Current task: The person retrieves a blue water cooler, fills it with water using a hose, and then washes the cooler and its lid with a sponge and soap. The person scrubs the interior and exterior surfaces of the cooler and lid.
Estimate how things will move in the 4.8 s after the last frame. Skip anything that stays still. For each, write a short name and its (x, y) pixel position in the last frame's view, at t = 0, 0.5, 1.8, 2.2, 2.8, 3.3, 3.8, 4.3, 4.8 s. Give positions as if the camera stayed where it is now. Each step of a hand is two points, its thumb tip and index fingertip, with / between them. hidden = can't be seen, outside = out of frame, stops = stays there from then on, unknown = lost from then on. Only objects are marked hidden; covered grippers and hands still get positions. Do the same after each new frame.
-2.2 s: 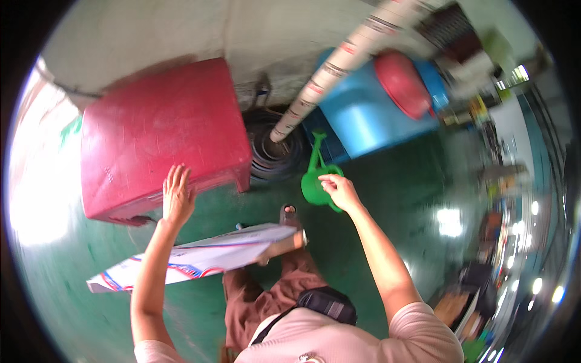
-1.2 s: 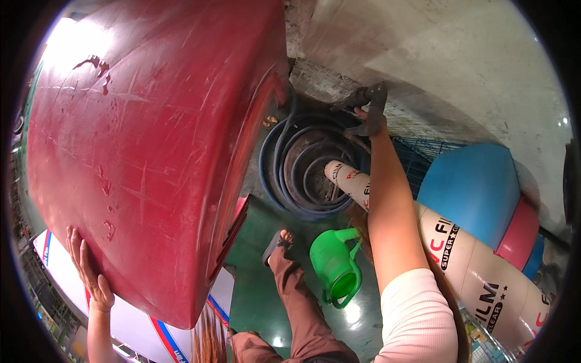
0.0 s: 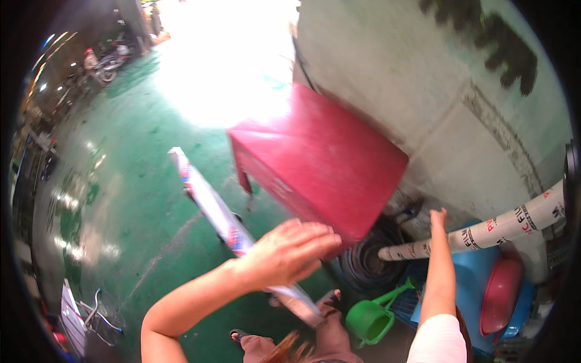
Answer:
left hand: (310, 263)/(330, 236) (66, 301)/(71, 288) (68, 289)/(67, 288) (58, 297)/(58, 297) unknown
right hand: (430, 214)/(440, 209) (307, 223)/(312, 211) (102, 211)/(103, 211) (53, 252)/(55, 253) (68, 259)/(69, 259) unknown

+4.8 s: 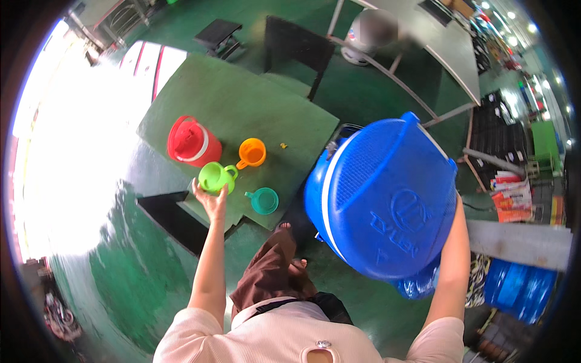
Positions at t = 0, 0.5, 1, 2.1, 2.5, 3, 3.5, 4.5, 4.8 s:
blue water cooler: (381, 198) (387, 210) (388, 201) (321, 325) (237, 328) (133, 293) (72, 245) (76, 81) (76, 73)
light green plastic mug: (215, 178) (229, 183) (229, 183) (229, 183) (229, 183) (229, 183) (229, 183) hidden hidden
left hand: (226, 185)/(195, 178) (238, 198)/(206, 187) (353, 263)/(326, 211) (297, 344)/(273, 314) (238, 362)/(219, 344) (148, 345)/(142, 332) (66, 270)/(69, 256) (68, 202)/(71, 206) (52, 183)/(55, 186)
right hand: (438, 160)/(434, 168) (441, 164)/(437, 174) (493, 183)/(476, 195) outside outside (110, 360)/(108, 351) (40, 260)/(39, 253) (68, 74)/(69, 73) (73, 62)/(74, 61)

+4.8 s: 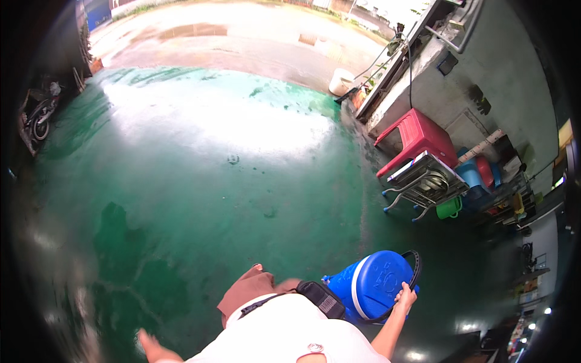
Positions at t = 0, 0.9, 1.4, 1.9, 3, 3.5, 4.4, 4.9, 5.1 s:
blue water cooler: (372, 287) (349, 135) (343, 90) (352, 58) (361, 68) (365, 85) stops
left hand: (140, 320)/(140, 317) (200, 108)/(195, 109) (253, 53)/(250, 54) (259, 40)/(256, 41) (336, 44)/(336, 45) (336, 50)/(336, 51) (332, 48)/(333, 49) (338, 69)/(339, 71) (339, 75)/(340, 76)
right hand: (403, 281)/(404, 284) (368, 110)/(367, 112) (356, 68)/(356, 69) (361, 36)/(361, 38) (366, 56)/(367, 57) (366, 73)/(367, 74) (331, 61)/(331, 62) (337, 90)/(338, 93) (336, 96)/(338, 98)

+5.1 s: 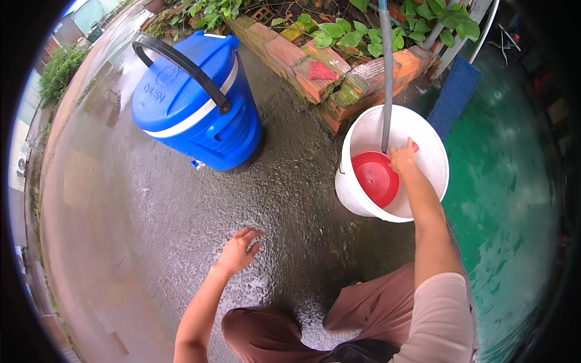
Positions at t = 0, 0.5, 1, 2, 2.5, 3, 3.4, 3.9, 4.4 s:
red plastic water scoop: (376, 178) (373, 173) (359, 167) (255, 231) stops
left hand: (258, 245)/(261, 235) (236, 248)/(237, 241) (208, 205)/(228, 198) (218, 232)/(232, 222) (220, 220)/(230, 208) (224, 227)/(225, 213) (219, 225)/(231, 217) (224, 219)/(235, 212) (224, 207)/(231, 207)
right hand: (394, 163)/(393, 149) (385, 164)/(386, 162) (443, 143)/(433, 140) (277, 211)/(273, 211) (228, 198)/(230, 193) (208, 237)/(211, 220) (220, 218)/(224, 205) (243, 203)/(246, 220) (216, 215)/(223, 204)

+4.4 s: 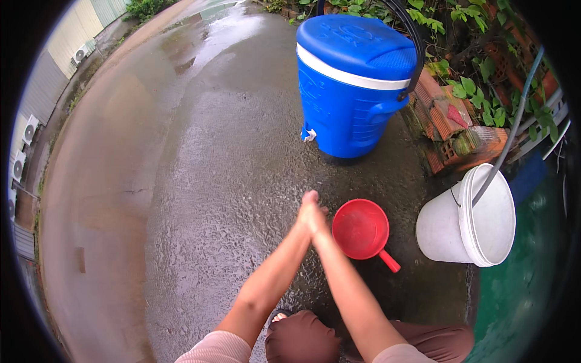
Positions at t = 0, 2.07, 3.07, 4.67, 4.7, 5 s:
blue water cooler: (352, 86) (352, 86) (352, 86) (379, 78) stops
red plastic water scoop: (360, 230) (360, 230) (349, 172) (518, 209) (513, 215) (481, 224)
left hand: (313, 191)/(312, 196) (320, 208)/(337, 207) (315, 202)/(318, 206) (425, 48)/(412, 18) (425, 49)/(414, 20) (428, 68)/(422, 45)
right hand: (310, 195)/(315, 188) (326, 197)/(334, 190) (355, 202)/(352, 196) (517, 219)/(524, 196) (511, 225)/(517, 200) (477, 231)/(481, 213)

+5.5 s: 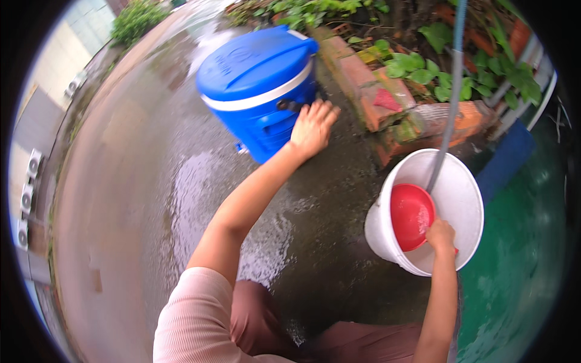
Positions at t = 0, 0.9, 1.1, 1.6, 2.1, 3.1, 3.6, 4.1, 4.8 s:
blue water cooler: (259, 91) (252, 96) (250, 103) (261, 140) (241, 155) (241, 155) (237, 167) (254, 163) (256, 160)
grey and blue water hose: (454, 104) (454, 104) (454, 104) (454, 104) (454, 110) (529, 146) (550, 209) (499, 310) (480, 302)
left hand: (325, 123)/(332, 109) (302, 115)/(303, 107) (273, 139)/(283, 129) (332, 170)/(341, 154) (356, 132)/(350, 120) (521, 122)/(525, 83) (227, 237)/(226, 183) (277, 221)/(265, 179) (263, 216)/(257, 179)
right hand: (429, 228)/(435, 225) (433, 222)/(437, 218) (431, 222)/(434, 218) (430, 218)/(436, 209) (417, 170)/(428, 171) (433, 191)/(443, 187) (455, 189)/(455, 185) (485, 225)/(484, 216) (451, 224)/(449, 220)

